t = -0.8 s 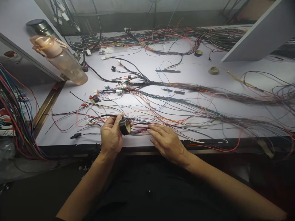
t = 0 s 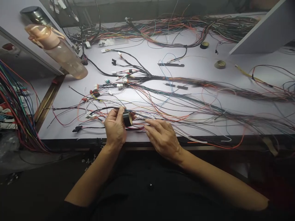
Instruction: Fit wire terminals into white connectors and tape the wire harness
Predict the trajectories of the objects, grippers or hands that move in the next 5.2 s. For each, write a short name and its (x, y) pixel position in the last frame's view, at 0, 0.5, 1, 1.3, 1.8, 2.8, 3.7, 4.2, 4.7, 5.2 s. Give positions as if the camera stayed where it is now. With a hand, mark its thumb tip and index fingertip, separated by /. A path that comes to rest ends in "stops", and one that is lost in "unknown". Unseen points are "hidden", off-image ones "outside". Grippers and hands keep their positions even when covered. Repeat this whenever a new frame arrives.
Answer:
black tape roll: (128, 119) (130, 118) (129, 119) (129, 118) (129, 120) (127, 126) (127, 126) (130, 132) (139, 117) (136, 114)
wire harness with white connector: (123, 110) (125, 109) (124, 110) (124, 110) (124, 111) (123, 116) (121, 116) (121, 118) (124, 119) (126, 115)
left hand: (141, 110)/(140, 113) (143, 108)/(143, 112) (141, 108)/(141, 112) (140, 107)/(142, 112) (140, 109)/(141, 113) (138, 115)/(139, 117) (141, 117)/(145, 117) (141, 120)/(146, 118) (144, 123)/(148, 120) (147, 121)/(154, 118)
right hand: (164, 138)/(159, 131) (167, 136)/(164, 132) (169, 130)/(166, 128) (170, 121)/(169, 123) (175, 117)/(173, 119) (156, 122)/(157, 120) (162, 125)/(161, 119) (153, 127)/(145, 125) (158, 120)/(156, 117) (162, 121)/(157, 115)

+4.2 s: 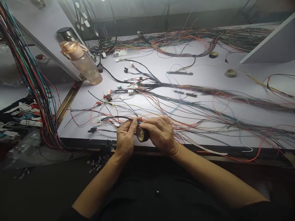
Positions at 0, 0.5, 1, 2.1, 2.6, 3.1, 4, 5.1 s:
black tape roll: (142, 134) (151, 120) (149, 117) (156, 127) (157, 123) (154, 114) (148, 123) (159, 121)
wire harness with white connector: (136, 120) (139, 121) (142, 117) (144, 119) (145, 120) (149, 121) (147, 117) (146, 118)
left hand: (153, 123)/(158, 122) (156, 126)/(160, 123) (159, 124)/(166, 121) (158, 123)/(161, 120) (163, 126)/(164, 124) (167, 129)/(171, 128) (164, 122)/(166, 122) (164, 125)/(165, 124)
right hand: (164, 130)/(157, 128) (168, 124)/(166, 121) (172, 125)/(167, 119) (173, 128)/(174, 125) (172, 125)/(172, 124) (168, 123)/(169, 124) (173, 126)/(171, 127) (174, 123)/(176, 123)

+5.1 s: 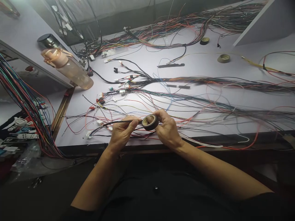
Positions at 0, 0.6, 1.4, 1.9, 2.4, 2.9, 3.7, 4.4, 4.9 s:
black tape roll: (150, 122) (148, 119) (142, 125) (143, 131) (152, 124) (150, 116) (148, 113) (144, 122) (144, 128)
wire harness with white connector: (136, 121) (139, 124) (141, 118) (138, 119) (140, 118) (142, 120) (144, 116) stops
left hand: (155, 125)/(157, 124) (158, 129)/(158, 128) (160, 124)/(162, 123) (157, 122)/(155, 121) (160, 123)/(158, 120) (161, 125)/(161, 125) (163, 122)/(164, 121) (160, 119)/(159, 119) (159, 119)/(158, 120)
right hand: (165, 122)/(168, 122) (165, 122)/(163, 118) (168, 124)/(168, 125) (164, 128)/(160, 128) (170, 123)/(171, 122) (167, 121)/(167, 118) (169, 125)/(169, 124) (167, 132)/(166, 130) (166, 127)/(163, 127)

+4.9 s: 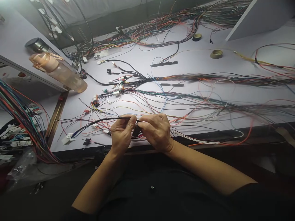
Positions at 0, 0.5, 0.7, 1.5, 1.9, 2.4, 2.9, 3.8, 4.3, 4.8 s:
black tape roll: (136, 131) (145, 125) (145, 125) (146, 116) (144, 115) (145, 112) hidden hidden (138, 118) (136, 119)
wire harness with white connector: (134, 119) (134, 118) (134, 119) (134, 121) (137, 117) (139, 113) (141, 113) (134, 105) (128, 105) (127, 106)
left hand: (152, 121)/(151, 122) (153, 122)/(152, 118) (155, 123)/(154, 122) (154, 124)/(154, 124) (157, 124)/(158, 123) (157, 122)/(159, 114) (157, 121)/(163, 116) (154, 107)/(155, 116) (144, 105)/(151, 109) (146, 107)/(152, 111)
right hand: (159, 128)/(156, 129) (165, 126)/(164, 124) (163, 126)/(164, 124) (167, 117)/(161, 115) (163, 118)/(157, 114) (158, 124)/(159, 122) (158, 122)/(162, 123) (154, 116)/(152, 116) (162, 119)/(159, 115) (158, 118)/(153, 113)

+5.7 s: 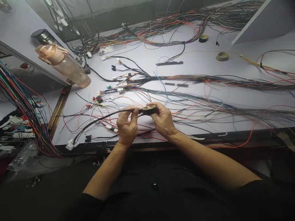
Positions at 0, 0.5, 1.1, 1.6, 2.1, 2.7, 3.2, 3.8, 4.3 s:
black tape roll: (149, 110) (147, 111) (142, 104) (141, 101) (139, 102) (139, 103) (140, 105) stops
right hand: (165, 112)/(163, 110) (165, 117)/(162, 112) (159, 106)/(153, 104) (167, 114)/(162, 114) (163, 111)/(163, 113) (166, 112)/(165, 113) (164, 110)/(165, 116) (172, 110)/(171, 110) (162, 105)/(159, 104)

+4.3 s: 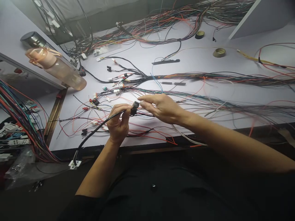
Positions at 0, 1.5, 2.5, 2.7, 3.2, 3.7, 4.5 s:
black tape roll: (135, 108) hidden (127, 112) (126, 114) (136, 111) (137, 106) hidden
wire harness with white connector: (129, 110) (125, 94) (118, 96) (116, 98) (117, 102) (119, 104) (132, 102)
left hand: (146, 114)/(148, 113) (148, 95)/(147, 105) (140, 97)/(145, 105) (139, 98)/(144, 105) (137, 100)/(145, 107) (138, 101)/(146, 109) (148, 112)/(146, 110)
right hand: (158, 107)/(155, 106) (147, 111)/(144, 105) (147, 115)/(143, 112) (152, 115)/(145, 112) (154, 118)/(153, 112) (160, 113)/(158, 110) (149, 111)/(151, 113)

